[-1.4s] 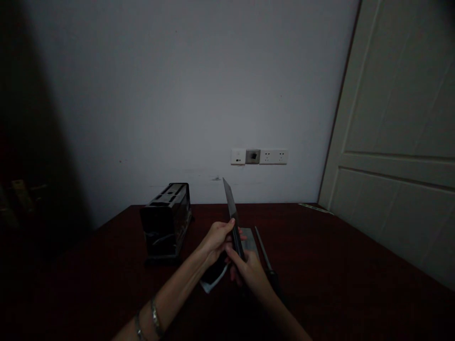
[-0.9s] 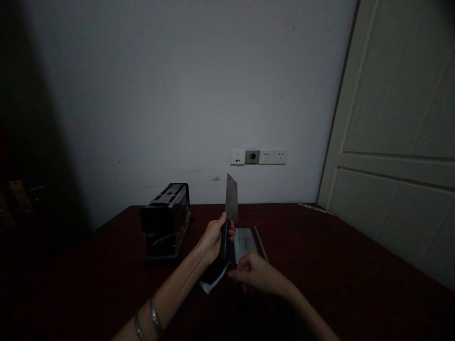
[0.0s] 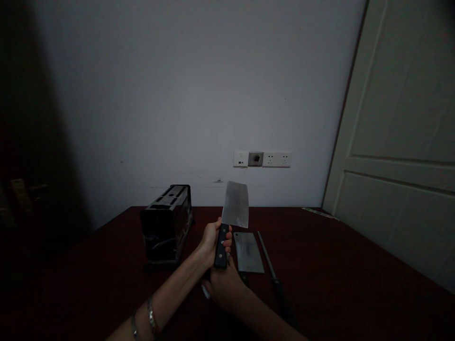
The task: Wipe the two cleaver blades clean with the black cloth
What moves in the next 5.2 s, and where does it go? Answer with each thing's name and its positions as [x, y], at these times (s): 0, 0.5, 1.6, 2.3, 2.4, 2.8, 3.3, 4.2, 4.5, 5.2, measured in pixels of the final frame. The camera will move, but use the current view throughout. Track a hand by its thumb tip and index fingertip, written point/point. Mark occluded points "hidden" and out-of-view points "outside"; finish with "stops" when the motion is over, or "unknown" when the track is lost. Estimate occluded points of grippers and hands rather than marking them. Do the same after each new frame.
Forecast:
steel cleaver with black handle: [233, 214] [231, 212] [227, 220] [232, 227] [233, 227] [233, 225] [233, 224] [235, 215] [234, 228] [238, 226]
black cloth with white side: [207, 286] [235, 250] [233, 198] [237, 203] [239, 202] [252, 178] [233, 196] [228, 226] [227, 213] [237, 197]
left hand: [221, 219]/[230, 227] [219, 218]/[228, 226] [217, 226]/[224, 234] [221, 232]/[229, 241] [222, 232]/[230, 242] [222, 231]/[230, 241] [221, 229]/[230, 240] [221, 232]/[228, 242] [220, 228]/[229, 239] [224, 232]/[233, 244]
right hand: [202, 282]/[205, 254] [233, 236]/[230, 245] [232, 203]/[229, 196] [236, 212]/[230, 203] [238, 210]/[232, 202] [256, 175]/[251, 181] [231, 206]/[230, 192] [231, 239]/[219, 228] [232, 223]/[221, 212] [239, 205]/[232, 195]

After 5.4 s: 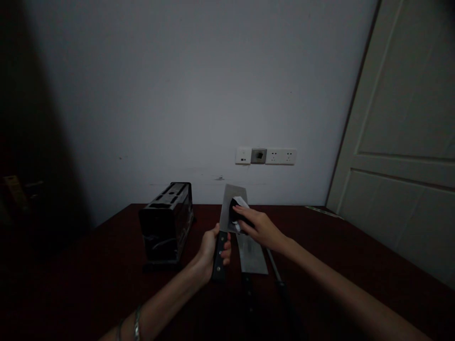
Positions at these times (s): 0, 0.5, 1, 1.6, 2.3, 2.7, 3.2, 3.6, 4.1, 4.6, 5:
steel cleaver with black handle: [230, 222] [233, 220] [238, 223] [227, 212] [225, 210] [230, 216] [234, 209] [237, 207] [237, 209] [235, 207] [238, 209]
black cloth with white side: [238, 210] [243, 204] [248, 191] [235, 229] [249, 212] [251, 210] [237, 225] [238, 227] [236, 231] [237, 232] [240, 232]
left hand: [220, 226]/[229, 237] [220, 225]/[231, 238] [223, 226]/[235, 242] [216, 220]/[226, 233] [215, 215]/[223, 228] [225, 229]/[228, 232] [227, 240]/[229, 235] [228, 242]/[229, 237] [230, 243]/[230, 240] [228, 241]/[228, 236] [231, 245]/[231, 242]
right hand: [240, 224]/[231, 210] [246, 213]/[237, 199] [249, 196]/[243, 186] [239, 241]/[229, 226] [260, 201]/[257, 205] [251, 204]/[254, 203] [241, 231]/[239, 225] [242, 235]/[238, 228] [240, 238]/[236, 231] [244, 239]/[234, 231] [247, 239]/[238, 232]

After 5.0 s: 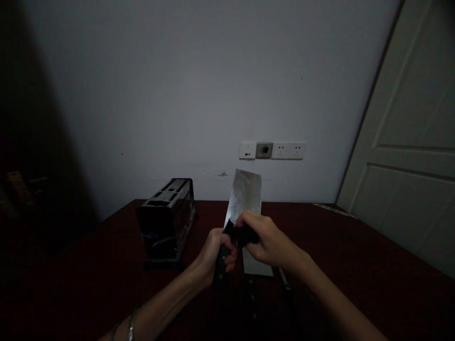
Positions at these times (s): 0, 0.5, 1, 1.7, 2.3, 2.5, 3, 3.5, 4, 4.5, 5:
steel cleaver with black handle: [240, 207] [234, 211] [235, 212] [236, 202] [240, 204] [236, 205] [241, 214] [237, 210] [230, 205] stops
black cloth with white side: [242, 233] [256, 216] [261, 208] [244, 227] [248, 224] [247, 222] [255, 216] [255, 217] [245, 229] [248, 229] [252, 227]
left hand: [232, 247]/[233, 244] [227, 243]/[230, 238] [237, 240]/[235, 235] [245, 237]/[236, 234] [246, 237]/[238, 235] [248, 236]/[237, 234] [242, 235]/[240, 246] [246, 236]/[241, 236] [246, 235]/[236, 235] stops
right hand: [250, 241]/[240, 234] [259, 222]/[257, 215] [262, 211]/[263, 207] [246, 232]/[238, 223] [250, 229]/[241, 223] [252, 228]/[242, 221] [254, 220]/[251, 214] [255, 221]/[253, 217] [250, 233]/[240, 228] [252, 234]/[242, 228] [254, 234]/[247, 229]

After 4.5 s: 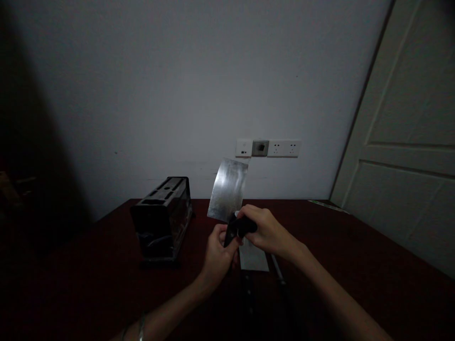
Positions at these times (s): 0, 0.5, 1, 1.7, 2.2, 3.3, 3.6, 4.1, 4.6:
steel cleaver with black handle: [227, 202] [227, 203] [223, 193] [217, 198] [227, 203] [220, 199] [219, 193] [224, 196] [226, 201]
black cloth with white side: [244, 225] [247, 224] [254, 217] [248, 219] [232, 233] [249, 223] [238, 242] [204, 296] [209, 309]
left hand: [244, 234]/[232, 233] [241, 233]/[231, 230] [231, 223]/[232, 228] [227, 223]/[221, 223] [236, 232]/[234, 231] [232, 224]/[226, 228] [227, 219]/[222, 222] [228, 221]/[224, 223] [228, 224]/[225, 225]
right hand: [248, 231]/[238, 225] [250, 230]/[243, 226] [258, 222]/[252, 217] [255, 221]/[244, 215] [237, 237]/[229, 234] [253, 228]/[246, 221] [245, 249]/[236, 241] [198, 330]/[196, 319] [235, 337]/[220, 308]

